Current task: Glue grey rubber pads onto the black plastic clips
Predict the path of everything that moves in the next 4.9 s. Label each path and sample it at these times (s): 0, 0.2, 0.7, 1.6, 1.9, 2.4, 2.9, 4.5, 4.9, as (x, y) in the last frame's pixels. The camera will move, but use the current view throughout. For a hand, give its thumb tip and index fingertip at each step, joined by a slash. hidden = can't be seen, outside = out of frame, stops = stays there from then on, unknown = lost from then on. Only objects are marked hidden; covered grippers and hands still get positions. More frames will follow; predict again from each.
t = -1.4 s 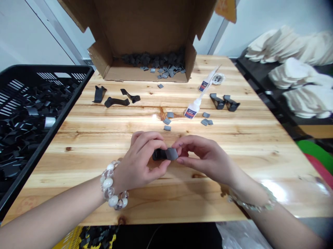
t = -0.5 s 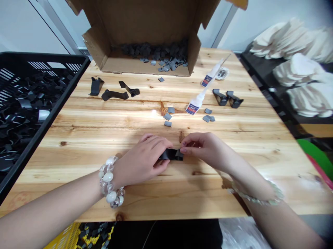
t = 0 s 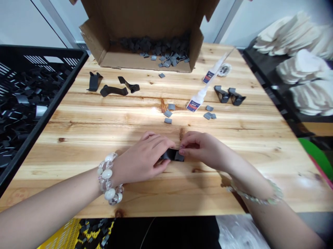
black plastic clip: (171, 155) (172, 155) (172, 155) (174, 157) (172, 153) (171, 153) (173, 154) (172, 155) (166, 137)
grey rubber pad: (179, 156) (179, 156) (179, 156) (179, 157) (179, 158) (180, 157) (180, 155) (179, 156) (173, 133)
left hand: (168, 159)/(176, 151) (168, 159)/(176, 151) (168, 159)/(176, 151) (169, 159)/(174, 155) (169, 159)/(173, 159) (169, 160)/(173, 160) (170, 162)/(179, 158) (168, 159)/(178, 149) (163, 146)/(169, 131)
right hand: (180, 151)/(181, 154) (180, 152)/(181, 154) (179, 151)/(180, 153) (179, 150)/(178, 155) (181, 152)/(177, 155) (180, 150)/(176, 152) (182, 145)/(177, 151) (179, 152)/(177, 152) (172, 149)/(167, 146)

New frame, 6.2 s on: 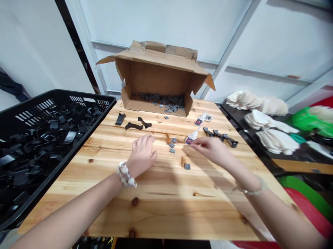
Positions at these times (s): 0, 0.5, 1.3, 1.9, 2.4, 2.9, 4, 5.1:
black plastic clip: (134, 126) (135, 127) (177, 169) (172, 177) (178, 173) (179, 172) (180, 172) (180, 176)
grey rubber pad: (172, 151) (178, 154) (190, 157) (181, 174) (182, 179) (185, 187) (188, 186) hidden
left hand: (153, 150)/(155, 138) (129, 131)/(130, 126) (167, 175)/(167, 174) (179, 180)/(177, 175) (176, 175)/(177, 175) (178, 181)/(180, 181) (180, 182)/(186, 187) (175, 175)/(176, 176)
right hand: (192, 145)/(192, 148) (182, 156)/(180, 157) (192, 156)/(191, 152) (186, 175)/(185, 175) (183, 179)/(183, 172) (188, 181)/(186, 181) (191, 182)/(195, 188) (193, 143)/(193, 140)

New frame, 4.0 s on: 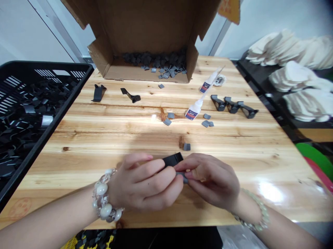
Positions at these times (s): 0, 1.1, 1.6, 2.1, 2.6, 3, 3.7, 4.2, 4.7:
black plastic clip: (173, 160) (172, 164) (172, 154) stops
long-nozzle white glue bottle: (194, 111) (193, 112) (218, 102) (223, 122) (221, 125) (220, 125) (221, 126) (226, 125) (229, 126)
left hand: (169, 177)/(179, 182) (166, 163)/(168, 163) (166, 170)/(172, 167) stops
right hand: (186, 175)/(191, 186) (194, 117)/(196, 112) (213, 106)/(216, 106) (219, 114)/(221, 118) (214, 120)/(218, 121) (214, 120)/(217, 121) (214, 121)/(218, 122) (220, 120)/(224, 119) (220, 121)/(224, 121)

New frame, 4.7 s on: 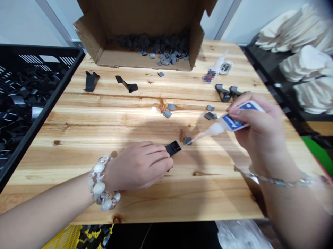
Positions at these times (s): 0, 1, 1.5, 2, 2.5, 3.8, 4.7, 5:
long-nozzle white glue bottle: (238, 118) (227, 105) (217, 114) (218, 121) (215, 121) (207, 111) (213, 113) (213, 113)
right hand: (228, 112)/(232, 111) (219, 109)/(218, 106) (220, 107)/(203, 107) (223, 119)/(198, 114) (221, 120)/(197, 114) (207, 110)/(199, 110) (217, 108)/(195, 108) (217, 108)/(191, 109)

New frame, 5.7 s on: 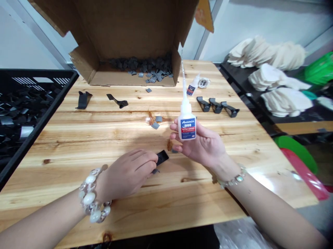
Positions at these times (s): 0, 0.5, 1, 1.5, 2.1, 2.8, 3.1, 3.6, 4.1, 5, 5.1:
black plastic clip: (161, 158) (161, 157) (161, 158) (156, 162) (155, 162) (156, 158) (155, 158) (155, 161) (158, 165) stops
grey rubber pad: (155, 171) (155, 171) (155, 171) (155, 166) (155, 161) (152, 169) (154, 175) (170, 150) (165, 164) stops
long-nozzle white glue bottle: (187, 125) (187, 125) (186, 125) (180, 127) stops
left hand: (151, 167)/(156, 169) (150, 168)/(159, 169) (153, 168)/(159, 168) (151, 158)/(148, 158) (149, 162)/(153, 160) (145, 167)/(149, 171) (146, 172)/(151, 177) (161, 176)/(155, 157) (158, 170)/(157, 162) stops
right hand: (191, 120)/(173, 122) (192, 119)/(173, 122) (191, 118)/(176, 119) (174, 131)/(177, 125) (161, 163)/(163, 156) (157, 179)/(153, 171) (157, 179)/(151, 170) (167, 151)/(169, 149) (164, 162)/(166, 164) (165, 161)/(173, 162) (165, 161)/(174, 162)

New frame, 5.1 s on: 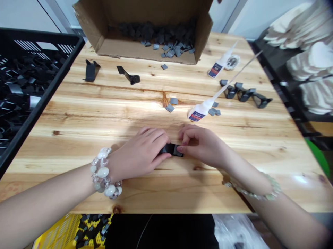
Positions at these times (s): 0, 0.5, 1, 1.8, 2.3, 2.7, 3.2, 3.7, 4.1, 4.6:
black plastic clip: (171, 149) (172, 149) (171, 149) (170, 150) (172, 141) (172, 144) (165, 156) (168, 158) (169, 157) (172, 157)
grey rubber pad: (178, 149) (178, 150) (178, 150) (177, 150) (176, 140) (175, 137) (170, 146) stops
left hand: (171, 154)/(167, 147) (171, 154)/(167, 147) (171, 155)/(168, 147) (171, 154)/(168, 147) (167, 147)/(173, 139) (169, 149)/(173, 136) (169, 146)/(169, 143) (170, 145)/(163, 148) stops
right hand: (178, 147)/(189, 149) (178, 147)/(187, 147) (178, 147)/(184, 145) (177, 148)/(179, 148) (178, 143)/(178, 141) (180, 137)/(175, 138) (175, 145)/(171, 143) (173, 146)/(172, 142) (174, 143)/(169, 142) (173, 141)/(169, 141)

